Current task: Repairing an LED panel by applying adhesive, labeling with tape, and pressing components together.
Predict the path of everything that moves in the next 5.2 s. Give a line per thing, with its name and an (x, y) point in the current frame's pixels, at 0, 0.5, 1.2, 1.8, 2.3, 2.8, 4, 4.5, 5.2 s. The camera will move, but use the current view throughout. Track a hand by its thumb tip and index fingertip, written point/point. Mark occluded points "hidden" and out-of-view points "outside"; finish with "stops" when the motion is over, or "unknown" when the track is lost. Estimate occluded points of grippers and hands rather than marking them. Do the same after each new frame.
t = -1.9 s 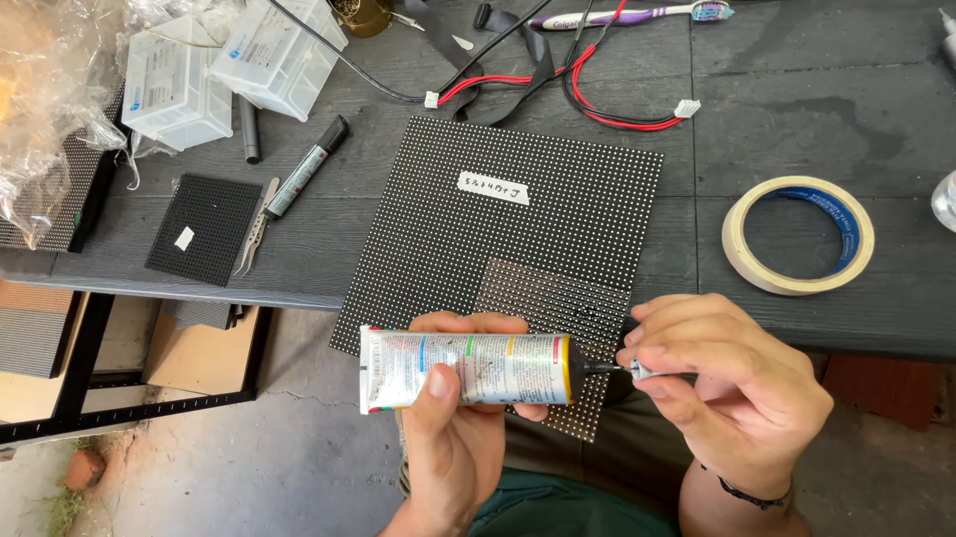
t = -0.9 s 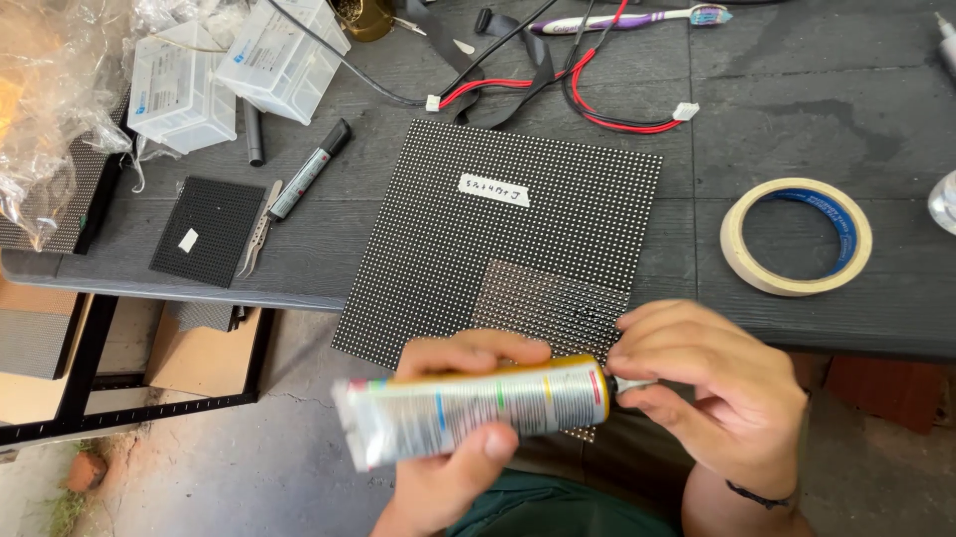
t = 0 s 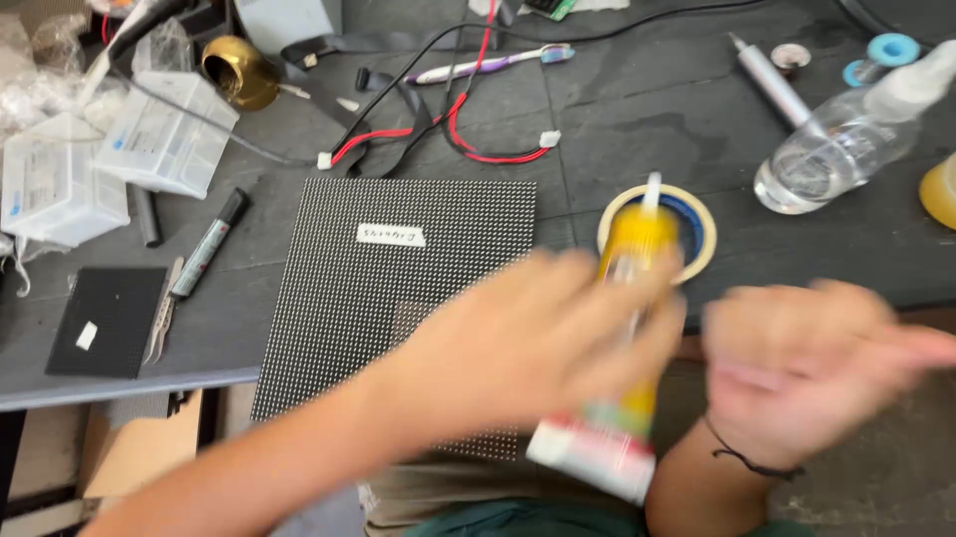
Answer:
yellow T-7000 glue tube: (620, 351) (664, 234) (679, 228) stops
small white glue cap: (653, 191) (661, 132) hidden hidden hidden hidden hidden hidden hidden
left hand: (638, 323)/(666, 314) (601, 205)/(635, 196) (465, 356)/(420, 323) (424, 292)/(395, 285) (201, 277)/(199, 333) (102, 400)/(128, 430) (519, 514)/(579, 470) (399, 514)/(424, 504) (361, 459)/(334, 452)
right hand: (908, 355)/(805, 374) (646, 475)/(628, 475) (470, 436)/(469, 281) (474, 436)/(473, 281) (531, 318)/(534, 291) (671, 392)/(676, 396) (658, 517)/(640, 488) (588, 450)/(594, 446) (538, 395)/(546, 379)

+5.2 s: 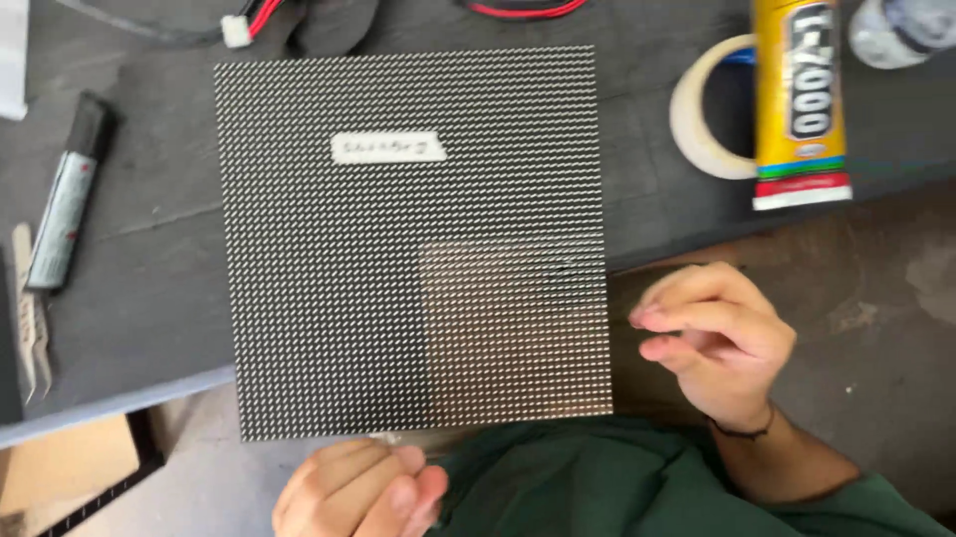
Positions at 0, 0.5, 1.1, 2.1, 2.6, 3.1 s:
LED panel with tape label: (418, 242) (418, 242) (417, 250) outside (291, 113) (955, 158)
left hand: (435, 473)/(407, 483) (508, 479)/(519, 484) (460, 487)/(337, 341) outside (356, 414)/(237, 346) outside
right hand: (643, 343)/(649, 321) (667, 325)/(656, 323) (666, 367)/(545, 323) outside outside outside/(770, 455)

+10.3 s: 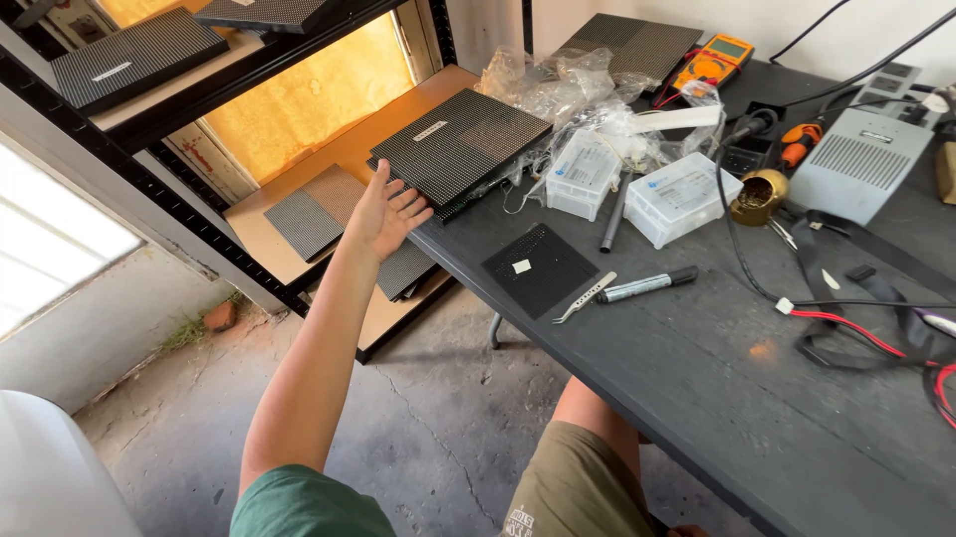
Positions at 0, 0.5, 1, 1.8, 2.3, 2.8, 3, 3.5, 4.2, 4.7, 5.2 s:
brownish LED panel with one black quarter: (627, 48) (627, 48) (627, 48) (652, 46) (650, 53) (644, 46) (654, 36) outside (850, 283) outside outside
left hand: (385, 159)/(401, 185) (427, 161)/(458, 169) (560, 68)/(547, 53) (619, 36)/(594, 36) (626, 55)/(594, 47) (619, 48)/(583, 52) (626, 38)/(582, 27) outside (612, 419)/(610, 265) outside/(669, 497) outside/(684, 466)

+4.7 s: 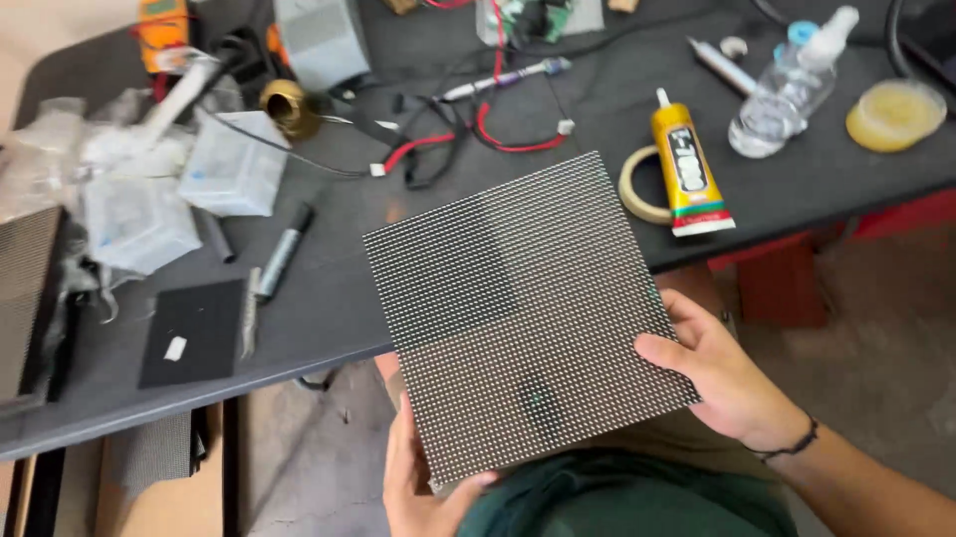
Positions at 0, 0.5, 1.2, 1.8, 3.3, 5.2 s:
brownish LED panel with one black quarter: (526, 316) (526, 299) (525, 260) (530, 250) (520, 257) (507, 253)
left hand: (495, 477)/(399, 397) (488, 421)/(409, 355) (471, 372)/(408, 337) (446, 363)/(390, 332) (529, 331)/(494, 299) (530, 159)/(538, 147)
right hand: (640, 343)/(630, 308) (623, 308)/(613, 284) (636, 333)/(610, 304) (627, 334)/(608, 367) (743, 264)/(723, 207) unknown

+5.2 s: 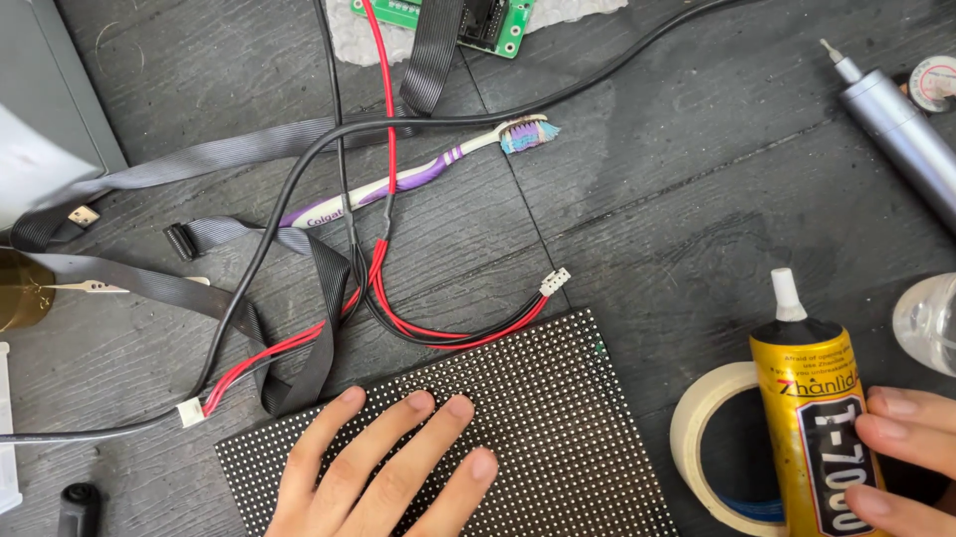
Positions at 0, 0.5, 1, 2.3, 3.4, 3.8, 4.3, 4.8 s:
yellow T-7000 glue tube: hidden hidden hidden (854, 522) (865, 525) outside (901, 462) (815, 333)
roll of masking tape: (744, 447) (744, 447) (744, 447) (744, 447) (744, 447) (744, 447) (744, 447) (807, 459)
left hand: (473, 459)/(488, 445) (474, 445)/(488, 436) outside/(490, 458) outside/(491, 532) outside/(500, 503) outside outside outside

